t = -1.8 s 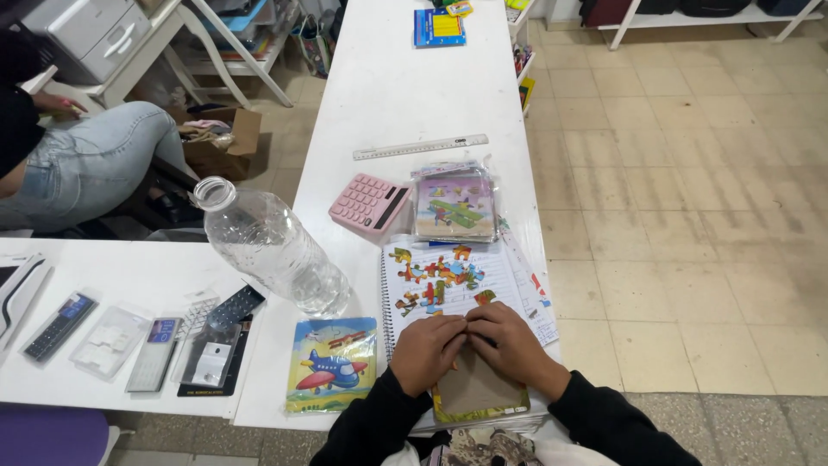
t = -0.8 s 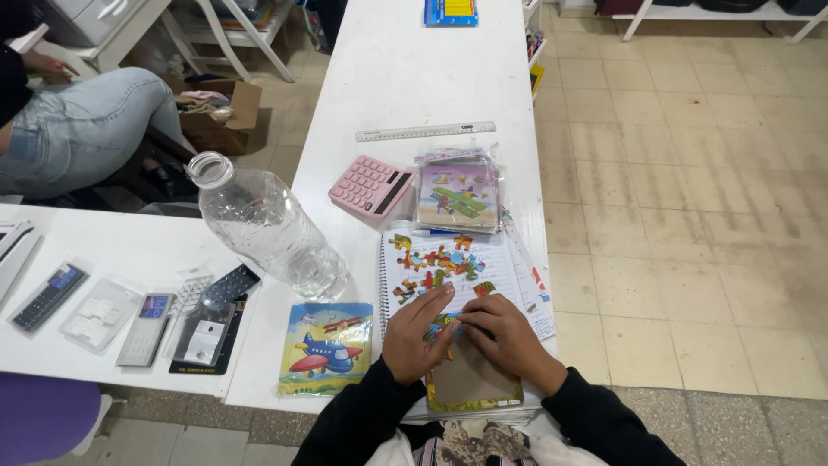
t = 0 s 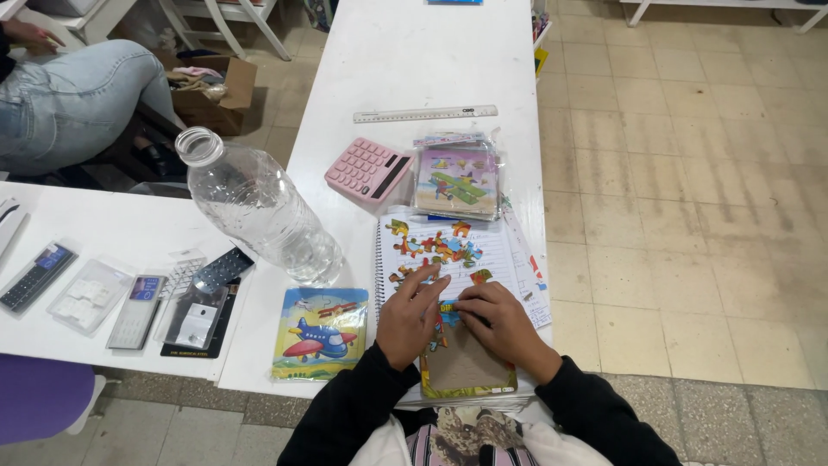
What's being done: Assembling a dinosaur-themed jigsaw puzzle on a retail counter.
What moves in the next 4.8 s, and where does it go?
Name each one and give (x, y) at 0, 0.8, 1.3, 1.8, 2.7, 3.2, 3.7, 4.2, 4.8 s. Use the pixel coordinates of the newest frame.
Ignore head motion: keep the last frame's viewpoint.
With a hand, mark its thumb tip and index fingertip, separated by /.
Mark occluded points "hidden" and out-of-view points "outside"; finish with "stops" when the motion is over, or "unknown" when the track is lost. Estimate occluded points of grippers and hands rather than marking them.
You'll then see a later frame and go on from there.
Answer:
left hand: (435, 300)/(447, 278) (434, 296)/(443, 273) (434, 297)/(444, 274) (436, 298)/(444, 280) (443, 352)/(437, 319) (440, 365)/(435, 328) (433, 370)/(434, 334) (426, 368)/(431, 336) (422, 361)/(425, 341)
right hand: (464, 318)/(458, 306) (462, 316)/(459, 305) (463, 315)/(459, 303) (462, 314)/(459, 303) (467, 348)/(459, 314) (453, 369)/(458, 316) (450, 380)/(464, 322) (462, 405)/(476, 339) (446, 408)/(461, 331)

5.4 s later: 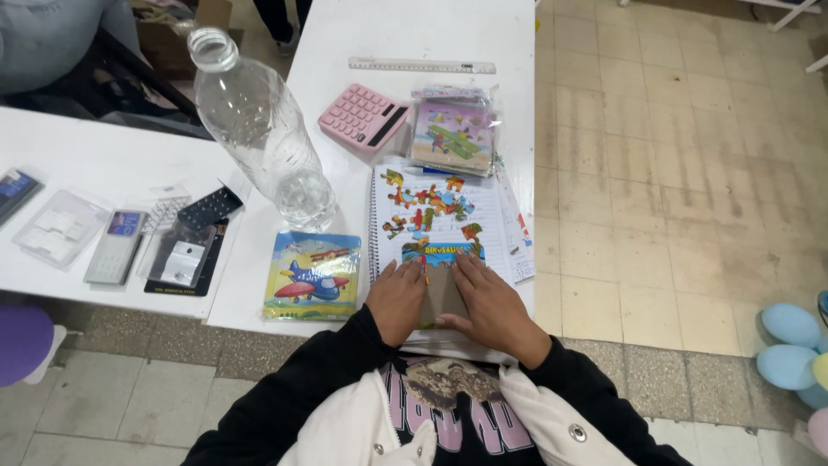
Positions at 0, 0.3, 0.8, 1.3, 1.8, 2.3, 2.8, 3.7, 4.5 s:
red and green jigsaw piece: (424, 219) (424, 219) (424, 219) (424, 219) (442, 239) (462, 262) (485, 288) (481, 296) (476, 253)
left hand: (415, 294)/(418, 271) (411, 291)/(414, 277) (418, 287)/(420, 266) (416, 294)/(425, 273) (434, 223)/(418, 215) (414, 221)/(416, 221) (472, 303)/(478, 294) (470, 316)/(469, 311) (450, 276)/(458, 265)
right hand: (439, 320)/(458, 264) (444, 306)/(455, 258) (454, 297)/(459, 251) (454, 299)/(456, 259) (472, 277)/(469, 243) (486, 261)/(486, 234) (495, 296)/(479, 270) (497, 298)/(491, 288) (488, 258)/(481, 250)

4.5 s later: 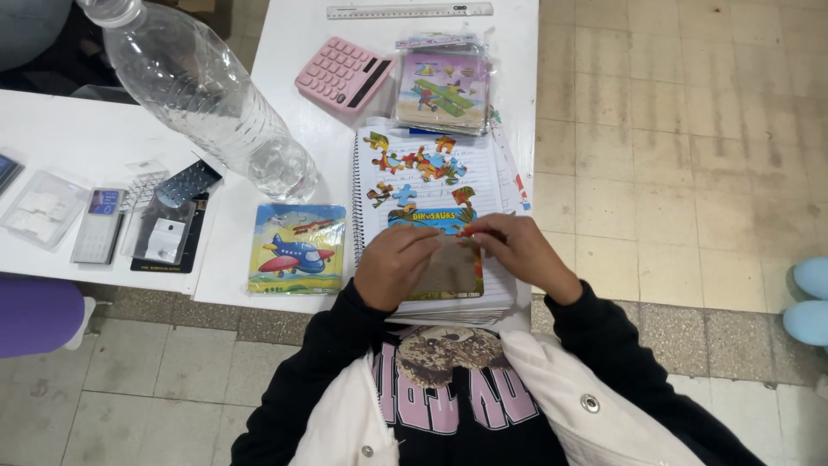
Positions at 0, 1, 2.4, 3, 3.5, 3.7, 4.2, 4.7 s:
red and green jigsaw piece: (462, 233) (430, 199) stops
orange and dark green jigsaw piece: (463, 194) (480, 193) (464, 281) stops
left hand: (432, 258)/(439, 247) (416, 244)/(418, 234) (452, 302)/(457, 282) (453, 299)/(458, 286) (455, 300)/(456, 288) (454, 300)/(455, 288) (450, 286)/(454, 280) (452, 288)/(455, 281)
right hand: (476, 238)/(469, 230) (474, 200)/(473, 186) (472, 286)/(463, 275) (482, 289)/(475, 270) (477, 288)/(477, 276) (476, 289)/(477, 276) (485, 292)/(474, 271) (476, 292)/(469, 276)

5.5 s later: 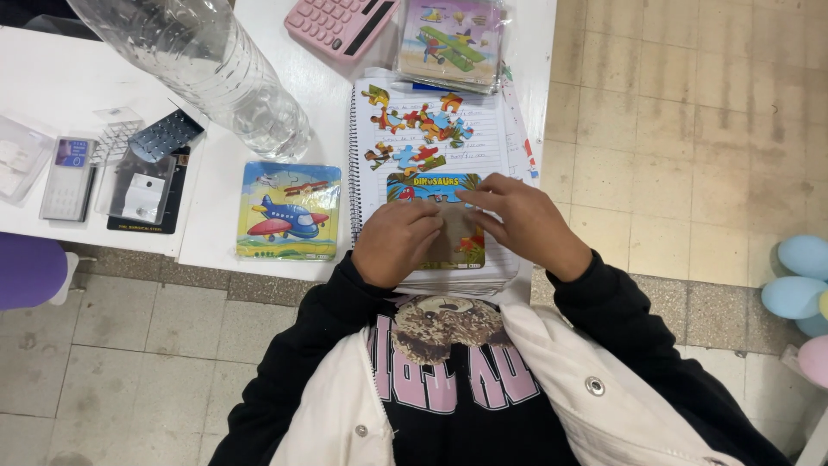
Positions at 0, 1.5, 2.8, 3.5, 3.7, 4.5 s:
red and green jigsaw piece: (428, 158) (451, 245) (464, 245) stops
left hand: (431, 238)/(438, 225) (436, 235)/(438, 224) (455, 236)/(448, 231) (458, 245)/(451, 238) (457, 245)/(450, 239) (451, 253)/(451, 249)
right hand: (472, 219)/(457, 195) (460, 247)/(445, 239) (482, 265)/(482, 253) (481, 263)/(479, 250) (480, 264)/(477, 251) (483, 272)/(475, 262)

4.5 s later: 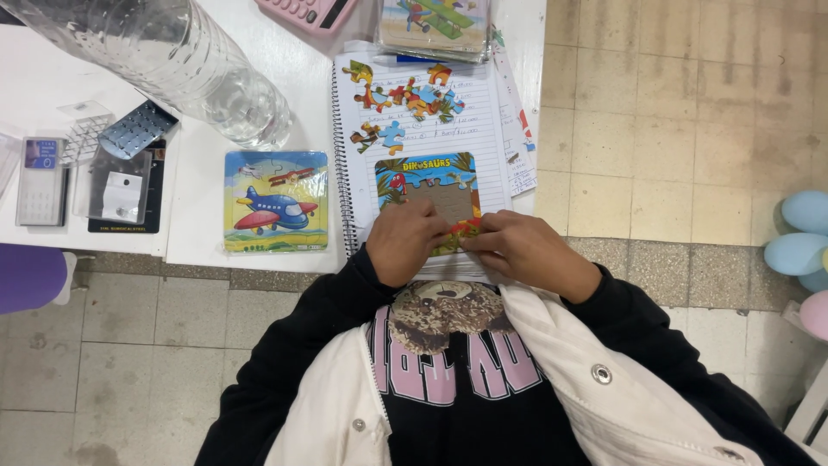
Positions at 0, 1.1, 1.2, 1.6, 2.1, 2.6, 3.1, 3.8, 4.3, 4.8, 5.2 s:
red and green jigsaw piece: (455, 233) (454, 231) (454, 230) (438, 234) stops
left hand: (443, 238)/(442, 233) (435, 244)/(436, 231) (430, 242)/(436, 227) (432, 220)/(433, 189) (421, 214)/(421, 182) (420, 201)/(424, 188) (422, 197)/(426, 184) (419, 195)/(425, 183) stops
right hand: (476, 256)/(468, 246) (467, 252)/(459, 233) (468, 252)/(457, 231) (458, 235)/(454, 205) (432, 229)/(434, 183) (433, 218)/(434, 175) (428, 216)/(430, 176) (435, 205)/(430, 175) stops

